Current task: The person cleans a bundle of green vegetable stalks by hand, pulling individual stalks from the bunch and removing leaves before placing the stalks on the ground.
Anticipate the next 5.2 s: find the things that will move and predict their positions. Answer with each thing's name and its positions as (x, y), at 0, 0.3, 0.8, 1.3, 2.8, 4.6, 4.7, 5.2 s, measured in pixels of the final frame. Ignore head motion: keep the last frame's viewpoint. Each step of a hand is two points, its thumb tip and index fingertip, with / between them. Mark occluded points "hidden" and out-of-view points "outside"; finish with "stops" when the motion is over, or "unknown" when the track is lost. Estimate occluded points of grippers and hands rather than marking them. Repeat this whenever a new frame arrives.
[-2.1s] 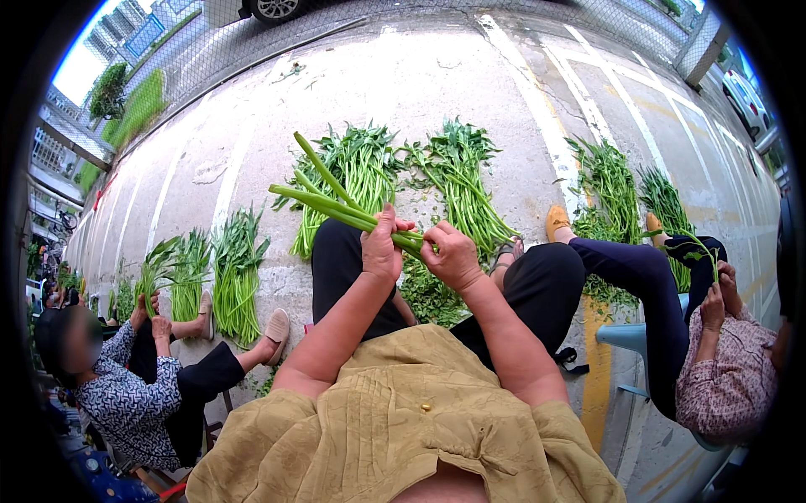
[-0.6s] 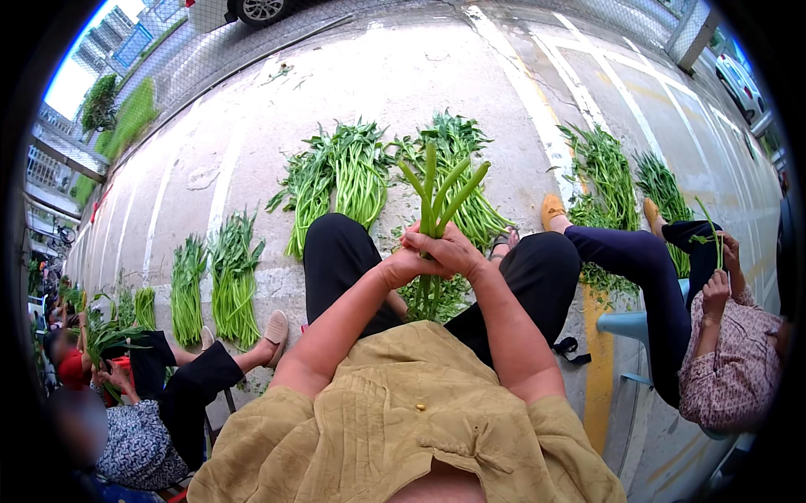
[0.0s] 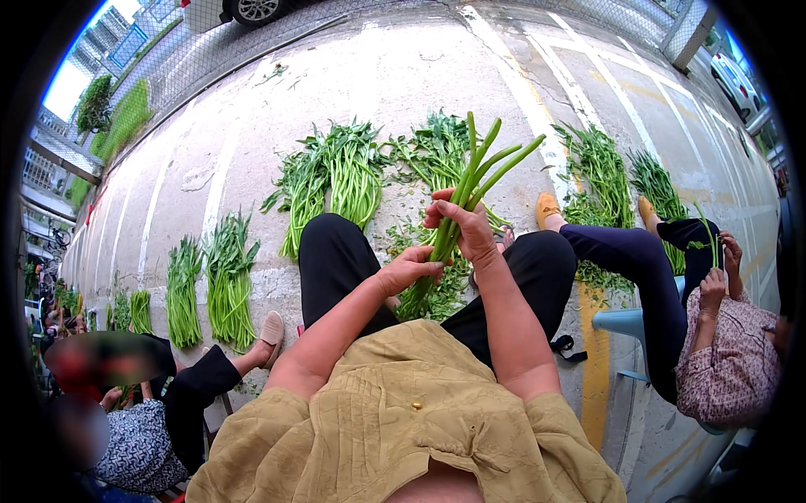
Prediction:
bunch of green vegetable stalks: (452, 224) (459, 220) (462, 216) (461, 216) (475, 218) (461, 213) (460, 213) (477, 216)
left hand: (444, 265)/(451, 262) (444, 261)/(443, 252) (439, 259)/(434, 254) (435, 253)/(434, 256) (435, 265)/(428, 264) (434, 255)/(429, 255) (434, 250)/(429, 253) (419, 251)/(422, 247)
right hand: (445, 198)/(440, 198) (459, 186)/(456, 204) (463, 186)/(457, 200) (458, 190)/(454, 206) (489, 182)/(479, 201) (451, 197)/(447, 211) (452, 197)/(449, 212) (491, 183)/(480, 198)

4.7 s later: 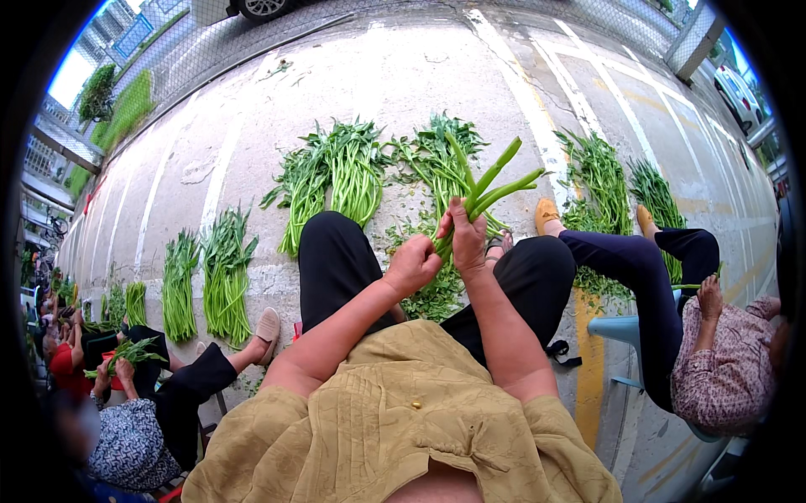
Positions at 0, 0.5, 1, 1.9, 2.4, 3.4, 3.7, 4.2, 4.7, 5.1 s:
bunch of green vegetable stalks: (462, 215) (478, 219) (465, 217) (462, 218) (484, 218) (463, 217) (463, 218) (452, 223) (456, 224) (462, 223)
left hand: (434, 251)/(429, 254) (420, 252)/(423, 247) (437, 252)/(437, 247) (437, 253)/(434, 252) (426, 262)/(420, 265) (437, 251)/(438, 247) (445, 254)/(434, 213) (442, 260)/(453, 250) (438, 258)/(452, 248) (433, 247)/(436, 245)
right hand: (455, 199)/(451, 213) (494, 186)/(483, 201) (467, 195)/(457, 208) (461, 196)/(453, 206) (503, 185)/(489, 196) (463, 197)/(453, 207) (467, 194)/(458, 204) (456, 196)/(450, 197) (467, 189)/(450, 194) (471, 187)/(455, 193)

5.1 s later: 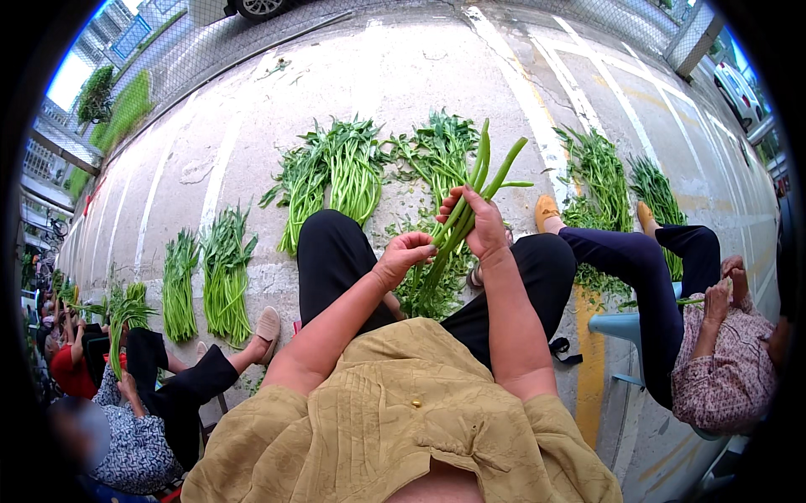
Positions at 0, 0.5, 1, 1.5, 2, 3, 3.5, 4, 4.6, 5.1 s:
left hand: (432, 246)/(435, 244) (435, 246)/(433, 236) (437, 244)/(436, 239) (437, 243)/(437, 239) (435, 241)/(434, 238) (422, 237)/(424, 241) (414, 253)/(409, 257) (435, 242)/(429, 243) (432, 234)/(427, 235) (425, 235)/(423, 238)
right hand: (469, 186)/(454, 192) (473, 186)/(462, 192) (460, 192)/(451, 196) (464, 191)/(452, 195) (464, 191)/(451, 196) (452, 199)/(444, 202) (493, 183)/(479, 189) (468, 193)/(458, 196) (456, 198)/(448, 200) (450, 200)/(444, 201)

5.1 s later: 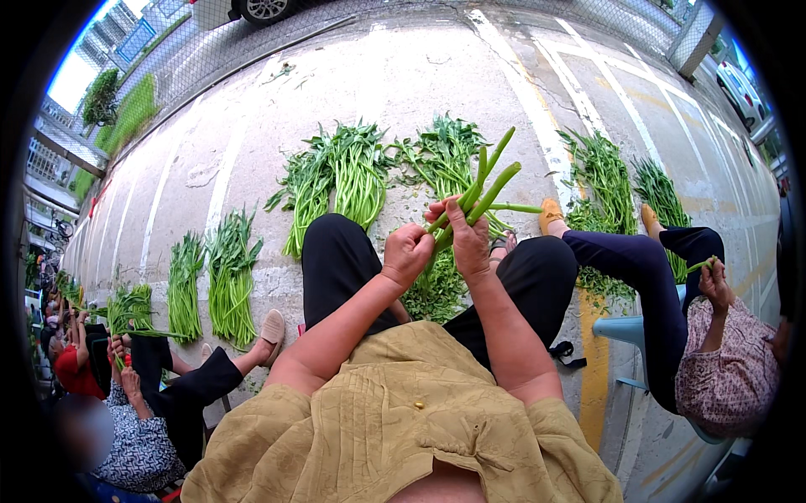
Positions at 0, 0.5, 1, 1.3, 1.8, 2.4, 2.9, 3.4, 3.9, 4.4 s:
bunch of green vegetable stalks: (457, 218) (468, 215) (491, 212) (491, 216) (495, 214) stops
left hand: (428, 236)/(426, 240) (419, 250)/(413, 259) (408, 247)/(405, 254) (414, 248)/(411, 248) (420, 246)/(424, 242) (422, 269)/(421, 263) (431, 270)/(423, 260) (426, 264)/(420, 266) (428, 269)/(421, 254) (431, 266)/(428, 263)
right hand: (453, 201)/(447, 202) (469, 196)/(463, 199) (518, 181)/(505, 183) (523, 180)/(508, 182) (533, 180)/(519, 181) (548, 188)/(535, 187) (546, 187)/(532, 185) stops

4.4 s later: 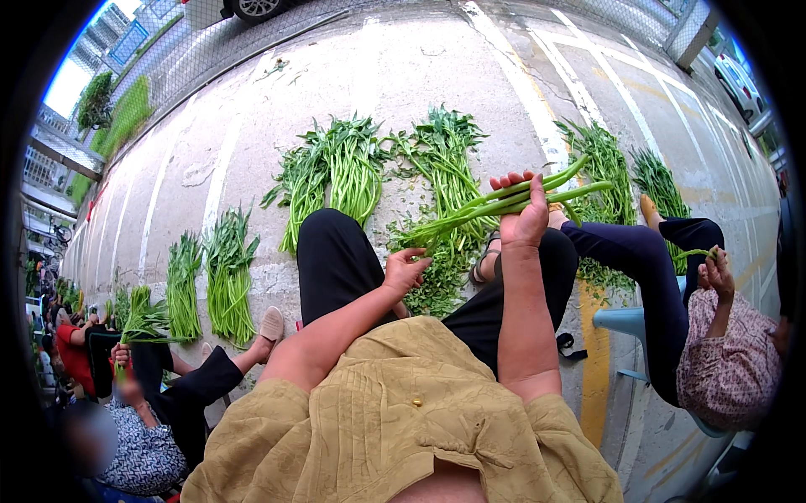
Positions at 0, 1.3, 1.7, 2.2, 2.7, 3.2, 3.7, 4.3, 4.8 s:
bunch of green vegetable stalks: (496, 205) (507, 203) (504, 205) (506, 209) stops
left hand: (429, 258)/(425, 256) (431, 288)/(419, 281) (417, 253)/(419, 245) (415, 255)/(414, 258) (422, 259)/(425, 248) (418, 257)/(418, 259) (412, 253)/(411, 251) (401, 253)/(404, 246) (419, 259)/(414, 252)
right hand: (540, 177)/(526, 174) (558, 177)/(543, 175) (550, 179)/(537, 178) (556, 183)/(544, 183) stops

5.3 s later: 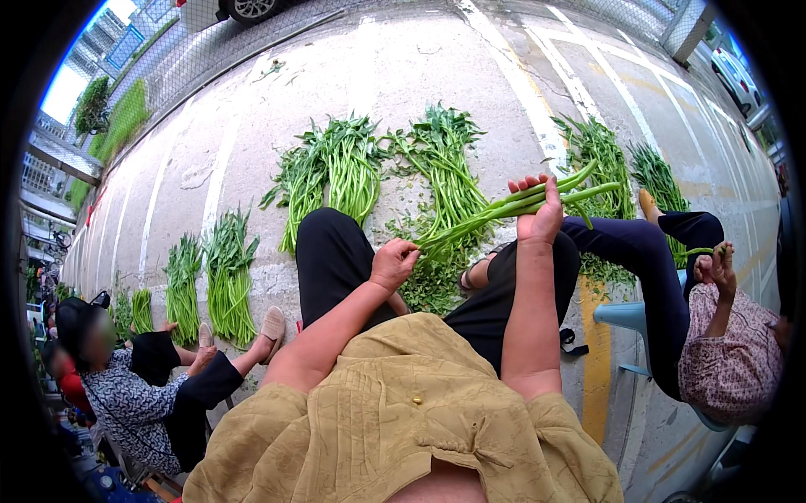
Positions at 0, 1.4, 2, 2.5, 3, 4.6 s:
left hand: (418, 252)/(415, 250) (422, 251)/(423, 245) (438, 261)/(438, 256) (449, 267)/(450, 263) (443, 259)/(441, 261) (442, 250)/(441, 249)
right hand: (555, 178)/(542, 177) (557, 174)/(543, 173) (556, 175)/(542, 174) (546, 174)/(532, 174) (542, 173)/(528, 173) (533, 172)/(520, 174)

